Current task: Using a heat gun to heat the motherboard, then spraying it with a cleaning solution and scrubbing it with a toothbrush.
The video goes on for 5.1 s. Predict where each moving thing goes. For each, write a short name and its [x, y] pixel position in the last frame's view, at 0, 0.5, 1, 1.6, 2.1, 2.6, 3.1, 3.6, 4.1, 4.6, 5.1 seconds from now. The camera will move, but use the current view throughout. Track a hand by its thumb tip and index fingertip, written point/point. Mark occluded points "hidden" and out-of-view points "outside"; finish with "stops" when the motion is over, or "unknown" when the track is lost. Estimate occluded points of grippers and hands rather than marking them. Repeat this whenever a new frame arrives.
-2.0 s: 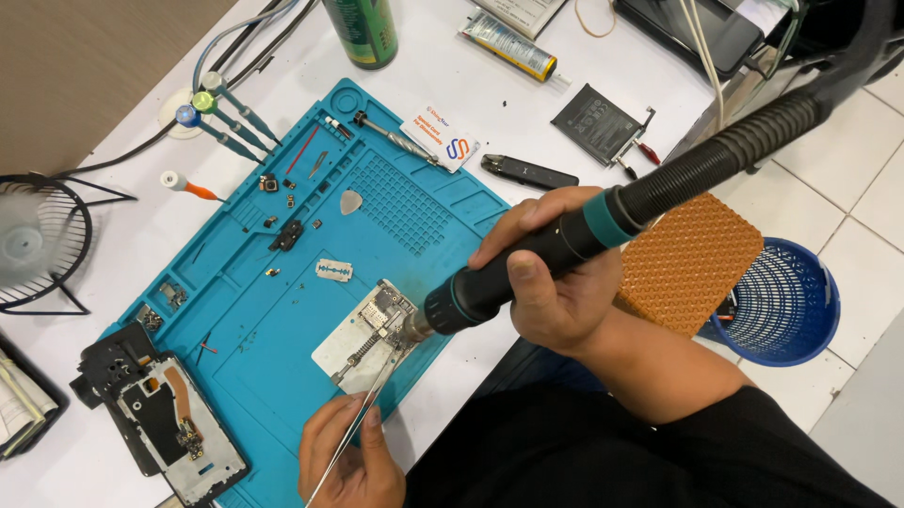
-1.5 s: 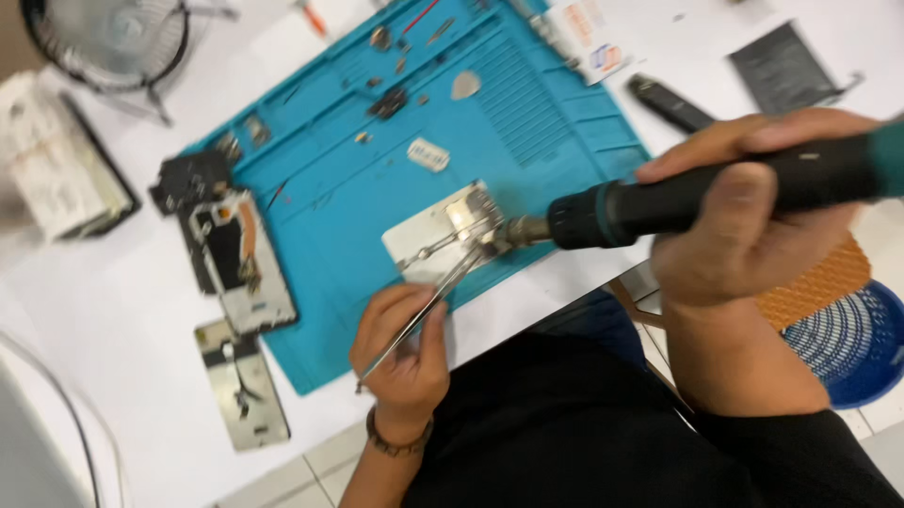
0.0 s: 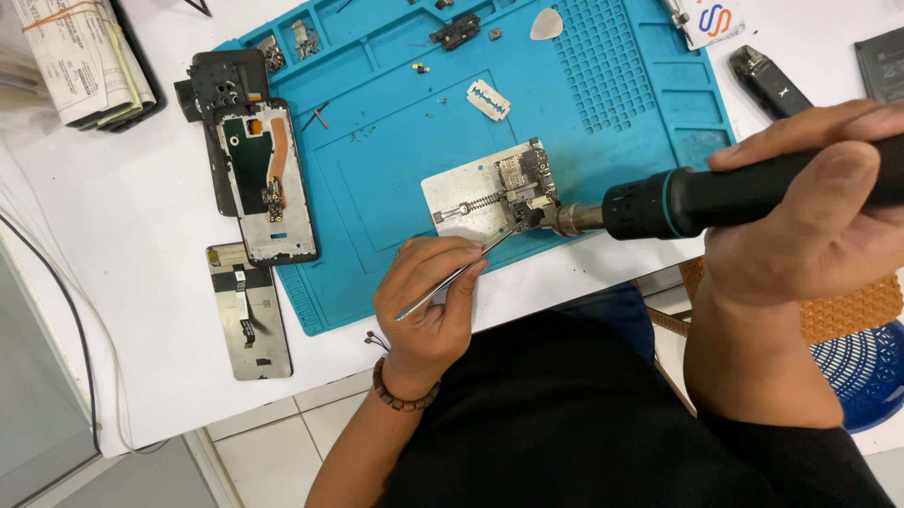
right hand: [857, 144]/[833, 114] [848, 145]/[825, 118] [855, 140]/[825, 120] [847, 137]/[822, 119] [853, 138]/[824, 124] [858, 137]/[782, 161] [851, 140]/[828, 114] [862, 141]/[831, 120] [874, 140]/[813, 158] [861, 138]/[834, 118] [845, 139]/[822, 114]

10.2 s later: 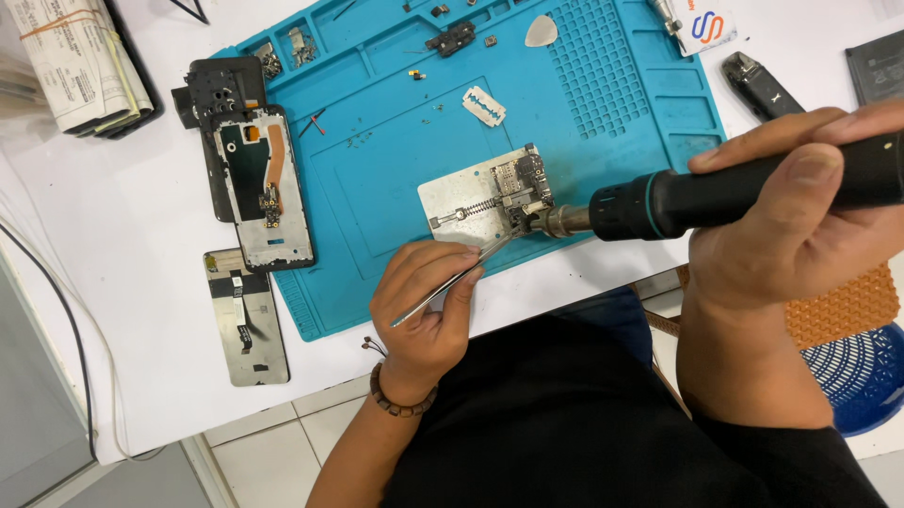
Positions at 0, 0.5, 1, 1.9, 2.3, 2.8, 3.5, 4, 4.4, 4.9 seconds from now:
black and teal heat gun: [734, 195] [733, 194] [733, 193] [734, 193] [740, 197] [744, 194] [770, 199] [861, 246] [807, 226] [851, 213]
right hand: [828, 148]/[803, 130] [823, 147]/[804, 125] [827, 148]/[805, 128] [829, 150]/[805, 126] [840, 157]/[820, 131] [839, 150]/[817, 129] [900, 160]/[849, 133] outside outside/[885, 167] outside

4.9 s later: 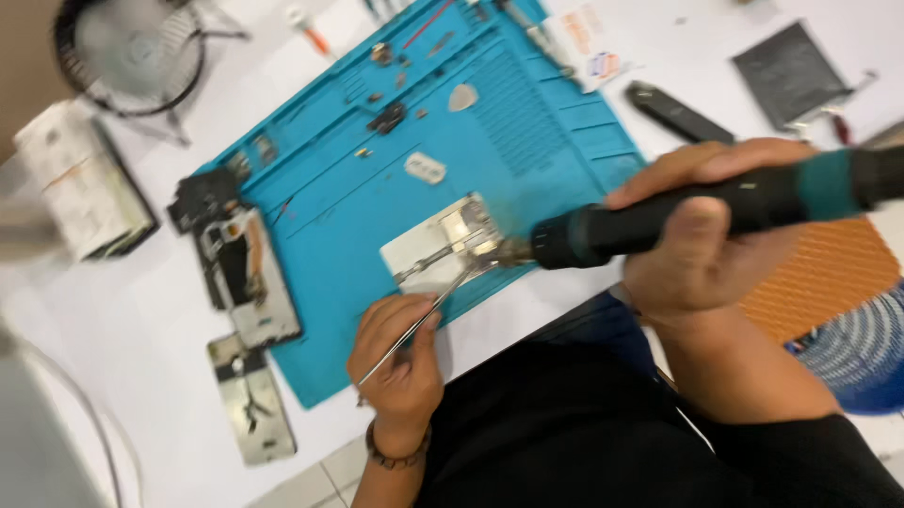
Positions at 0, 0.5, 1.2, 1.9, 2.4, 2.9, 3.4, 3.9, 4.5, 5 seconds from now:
black and teal heat gun: [664, 222] [731, 200] [752, 202] [638, 222] [616, 220] [618, 215] [619, 216] [619, 215] [608, 216] [603, 216]
metal tweezers: [421, 319] [419, 321] [417, 313] [419, 317] [409, 323] stops
left hand: [431, 313]/[434, 308] [431, 308]/[431, 300] [419, 303]/[414, 300] [431, 309]/[432, 304] [424, 309]/[424, 306] stops
right hand: [706, 202]/[709, 171] [703, 190]/[720, 164] [719, 196]/[728, 166] [699, 191]/[694, 160] [671, 187]/[657, 160] [669, 183]/[658, 158] [670, 179]/[658, 175] [674, 177]/[631, 198] [655, 176]/[645, 156] [650, 180]/[638, 156]

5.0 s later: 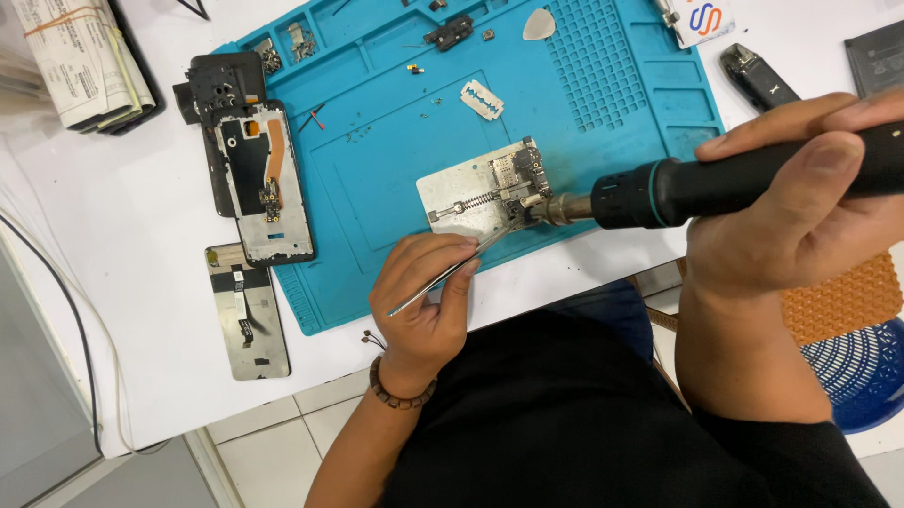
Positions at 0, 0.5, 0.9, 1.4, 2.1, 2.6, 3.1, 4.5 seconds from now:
black and teal heat gun: [742, 183] [751, 181] [748, 184] [754, 183] [762, 182] [770, 171] [779, 175] [767, 175]
right hand: [848, 146]/[802, 119] [858, 136]/[816, 121] [852, 134]/[816, 118] [862, 137]/[827, 119] [871, 136]/[833, 119] [874, 122]/[850, 111] [888, 133]/[857, 117] [863, 141]/[829, 123]

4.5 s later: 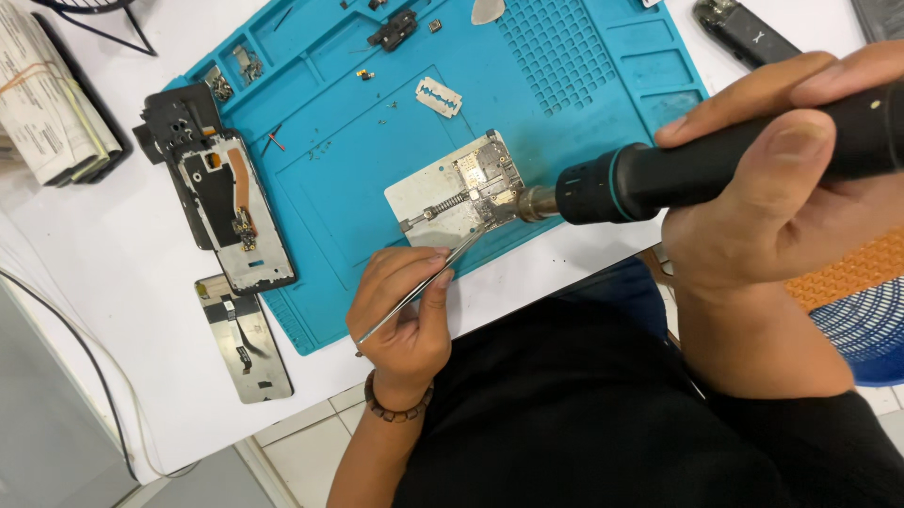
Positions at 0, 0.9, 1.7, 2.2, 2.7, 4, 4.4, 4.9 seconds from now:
black and teal heat gun: [713, 165] [693, 165] [690, 160] [683, 160] [679, 162] [681, 158] [697, 159] [690, 160]
right hand: [809, 122]/[782, 93] [784, 110]/[719, 139] [771, 112]/[695, 136] [761, 111]/[691, 132] [750, 118]/[686, 128] [761, 107]/[687, 129] [777, 108]/[696, 132] [772, 108]/[693, 131]

